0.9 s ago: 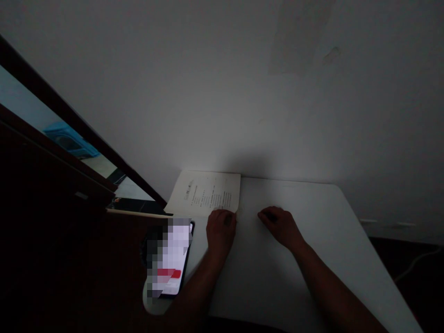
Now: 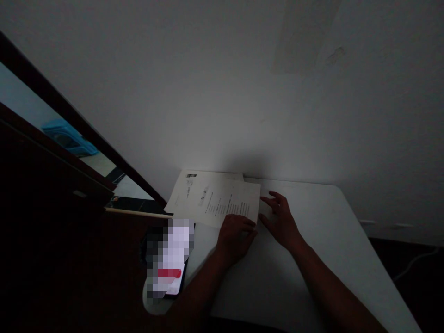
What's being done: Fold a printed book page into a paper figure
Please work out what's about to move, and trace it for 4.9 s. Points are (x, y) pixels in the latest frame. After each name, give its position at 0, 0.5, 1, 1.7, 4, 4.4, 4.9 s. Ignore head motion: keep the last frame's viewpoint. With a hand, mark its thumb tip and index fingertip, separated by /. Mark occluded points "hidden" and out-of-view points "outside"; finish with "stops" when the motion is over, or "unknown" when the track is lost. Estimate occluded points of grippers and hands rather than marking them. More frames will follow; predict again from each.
printed book page: (224, 203) (237, 201) (264, 197) (303, 208) (273, 218) (271, 218) (275, 220)
left hand: (255, 232)/(255, 233) (247, 228)/(246, 216) (231, 218)/(221, 200) (235, 211)/(224, 202) (252, 202)/(258, 207) (266, 210)/(262, 205) (265, 210)/(264, 211)
right hand: (263, 215)/(261, 198) (275, 209)/(273, 204) (299, 204)/(302, 200) (348, 210)/(347, 207) unknown

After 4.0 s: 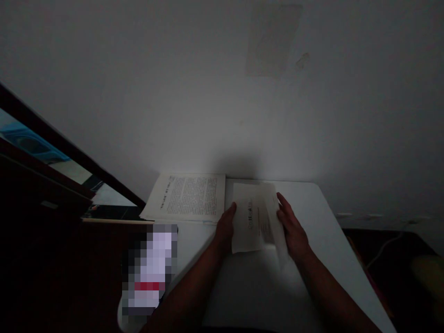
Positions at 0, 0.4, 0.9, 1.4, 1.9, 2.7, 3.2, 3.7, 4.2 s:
printed book page: (257, 218) (254, 219) (258, 221) (259, 223) (258, 226) stops
left hand: (235, 204)/(243, 208) (249, 211)/(246, 206) (248, 211)/(248, 213) (245, 210)/(244, 215) stops

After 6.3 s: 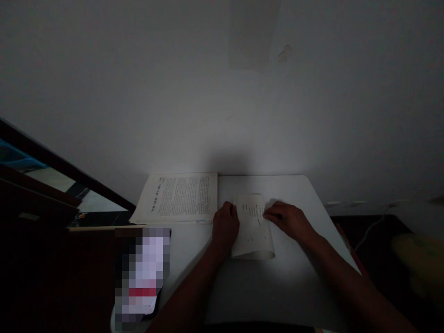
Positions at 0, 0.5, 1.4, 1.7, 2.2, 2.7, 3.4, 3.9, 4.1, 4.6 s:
right hand: (266, 215)/(264, 216) (266, 217)/(264, 215) (269, 216)/(263, 201) (269, 215)/(263, 200) (269, 216)/(263, 198) (267, 216)/(263, 209) (267, 228)/(263, 213) (270, 244)/(263, 212) (272, 250)/(262, 212) (274, 253)/(263, 212)

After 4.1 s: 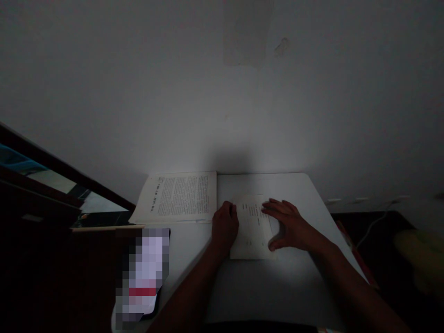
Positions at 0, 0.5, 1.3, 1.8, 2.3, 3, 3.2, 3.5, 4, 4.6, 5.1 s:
printed book page: (252, 226) (252, 226) (255, 220) (261, 218) (264, 221) (275, 227) (280, 225) (282, 220) (258, 219) (261, 234) (261, 232)
left hand: (234, 206)/(235, 211) (234, 206)/(235, 210) (234, 204)/(234, 206) (241, 208)/(237, 216) (241, 210)/(238, 218) (240, 218)/(245, 208) (240, 218)/(245, 209) (243, 218)/(246, 212) (239, 210)/(235, 221) (240, 209)/(240, 218) (242, 211)/(239, 222)
right hand: (272, 249)/(262, 211) (274, 252)/(263, 210) (273, 215)/(270, 210) (277, 210)/(274, 206) (276, 208)/(272, 204) (286, 198)/(277, 193) (290, 195)/(280, 191) (279, 194)/(273, 198) (273, 217)/(266, 205) (268, 214)/(264, 211) (270, 213)/(266, 210)

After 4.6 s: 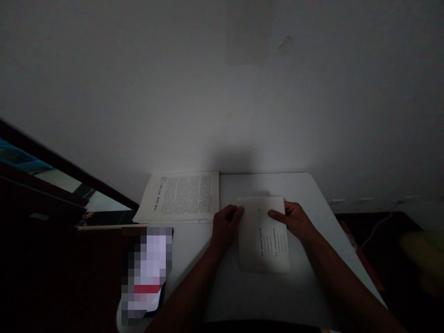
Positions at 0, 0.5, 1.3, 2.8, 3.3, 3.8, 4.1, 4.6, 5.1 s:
printed book page: (263, 233) (264, 232) (258, 223) (261, 223) (261, 224) (261, 225) (261, 224) (261, 224) (262, 219)
left hand: (242, 209)/(242, 217) (244, 210)/(241, 221) (239, 209)/(237, 206) (270, 226)/(275, 218) (270, 227)/(275, 219) (270, 227)/(275, 218) (270, 226)/(276, 218) (270, 226)/(276, 218) (269, 221)/(274, 217)
right hand: (270, 213)/(267, 210) (273, 212)/(268, 210) (265, 213)/(269, 204) (280, 221)/(273, 205) (277, 205)/(272, 194) (282, 225)/(278, 208) (287, 241)/(282, 219) (291, 260)/(281, 228) (292, 252)/(284, 251)

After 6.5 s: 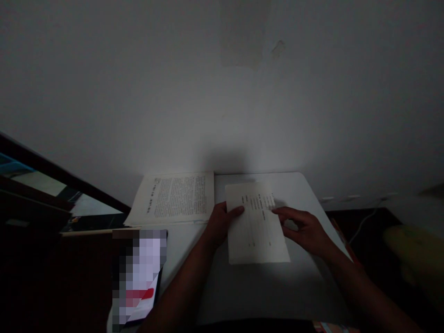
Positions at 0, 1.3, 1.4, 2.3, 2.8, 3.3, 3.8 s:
printed book page: (255, 222) (249, 238) (248, 237) (246, 236) (245, 234) stops
left hand: (244, 209)/(244, 208) (249, 213)/(251, 216) (247, 210)/(248, 218) (240, 208)/(241, 211) (239, 207)/(239, 212) (237, 206)/(238, 210) (236, 205)/(236, 208)
right hand: (278, 228)/(273, 211) (267, 226)/(271, 232) (263, 219)/(263, 221) (258, 212)/(254, 210) (259, 212)/(257, 211) stops

